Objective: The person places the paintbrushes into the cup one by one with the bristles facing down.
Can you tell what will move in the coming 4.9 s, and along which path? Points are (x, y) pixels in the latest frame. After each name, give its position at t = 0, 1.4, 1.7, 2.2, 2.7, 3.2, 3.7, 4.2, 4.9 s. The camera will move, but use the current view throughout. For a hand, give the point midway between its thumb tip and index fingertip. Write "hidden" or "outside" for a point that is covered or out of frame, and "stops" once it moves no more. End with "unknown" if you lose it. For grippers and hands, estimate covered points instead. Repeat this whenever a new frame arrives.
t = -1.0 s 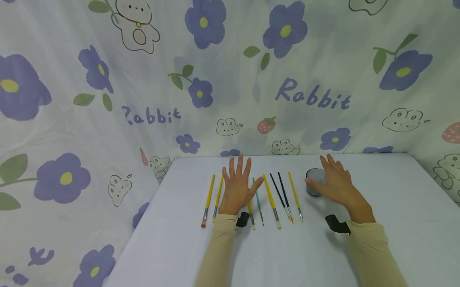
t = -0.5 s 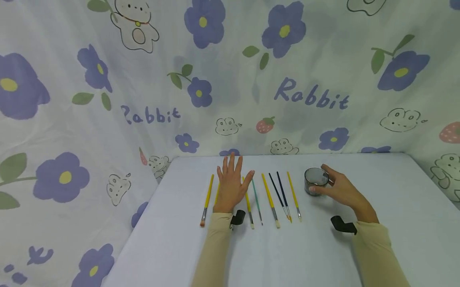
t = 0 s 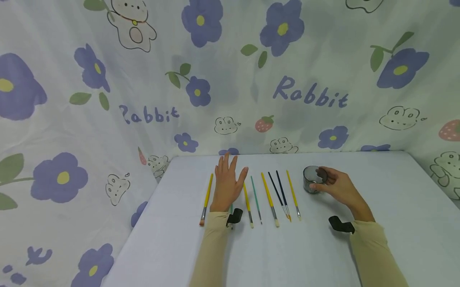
wide yellow paintbrush with orange bristles: (207, 199) (207, 199) (207, 199) (207, 200) (205, 200) (214, 191) (221, 180) (233, 171) (251, 158)
left hand: (234, 163) (197, 190) (199, 194) (200, 197) (196, 193) (201, 182) (208, 174) (220, 167) (239, 155)

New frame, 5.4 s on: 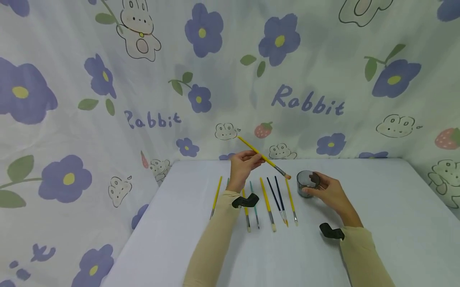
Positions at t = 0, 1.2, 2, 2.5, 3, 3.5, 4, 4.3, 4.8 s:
wide yellow paintbrush with orange bristles: (264, 158) (287, 159) (293, 165) (296, 170) (297, 166) stops
left hand: (253, 154) (279, 157) (286, 163) (284, 162) (270, 162) (230, 165) (207, 177) (205, 187) (207, 195)

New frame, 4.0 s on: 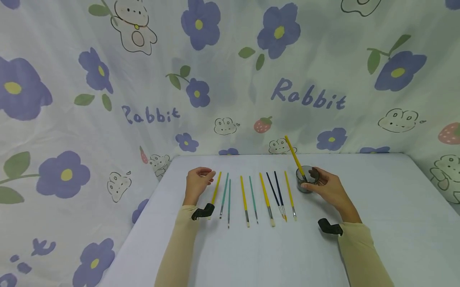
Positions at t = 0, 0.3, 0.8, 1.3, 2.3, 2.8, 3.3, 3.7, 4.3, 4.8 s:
slim yellow paintbrush with pale bristles: (215, 195) (215, 195) (215, 195) (214, 196) (210, 187) (223, 173) (236, 163) (250, 159) (265, 155) (275, 155)
left hand: (206, 172) (204, 182) (206, 190) (206, 193) (199, 180) (212, 170) (225, 161) (239, 157) (255, 152) (266, 152)

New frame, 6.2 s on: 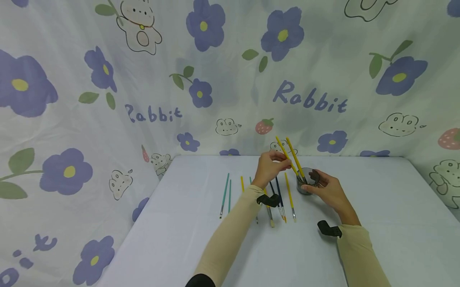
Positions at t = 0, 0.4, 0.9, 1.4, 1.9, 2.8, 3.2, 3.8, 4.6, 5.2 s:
teal flat paintbrush: (224, 196) (224, 196) (224, 196) (224, 196) (224, 196) (222, 196) (219, 199) (217, 194) (227, 180) (241, 170)
left hand: (283, 161) (284, 162) (268, 159) (230, 164) (214, 179) (215, 191) (212, 192) (208, 187) (214, 174) (227, 166)

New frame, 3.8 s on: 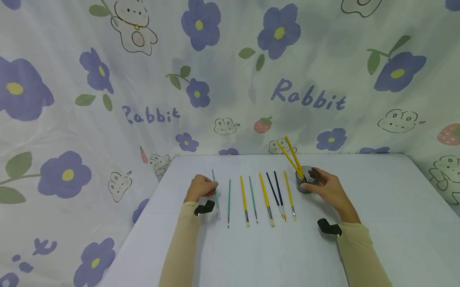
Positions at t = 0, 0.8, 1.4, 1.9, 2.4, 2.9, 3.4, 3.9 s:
teal flat paintbrush: (216, 194) (226, 180) (239, 169) (252, 165) (263, 159) (274, 156) (282, 159) (286, 161)
left hand: (207, 187) (213, 174) (226, 165) (238, 160) (251, 154) (263, 152) (270, 153) (274, 156)

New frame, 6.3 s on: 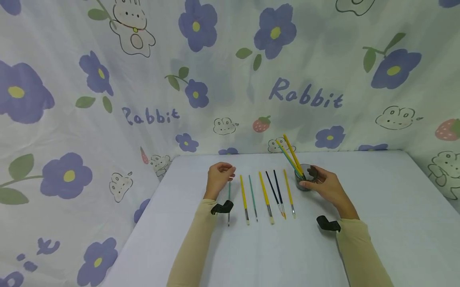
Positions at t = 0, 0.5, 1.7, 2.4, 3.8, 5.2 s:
teal fine-tipped paintbrush: (229, 202) (229, 202) (225, 205) (227, 196) (248, 168) (274, 155)
left hand: (227, 168) (217, 184) (220, 197) (218, 187) (235, 164) (262, 152)

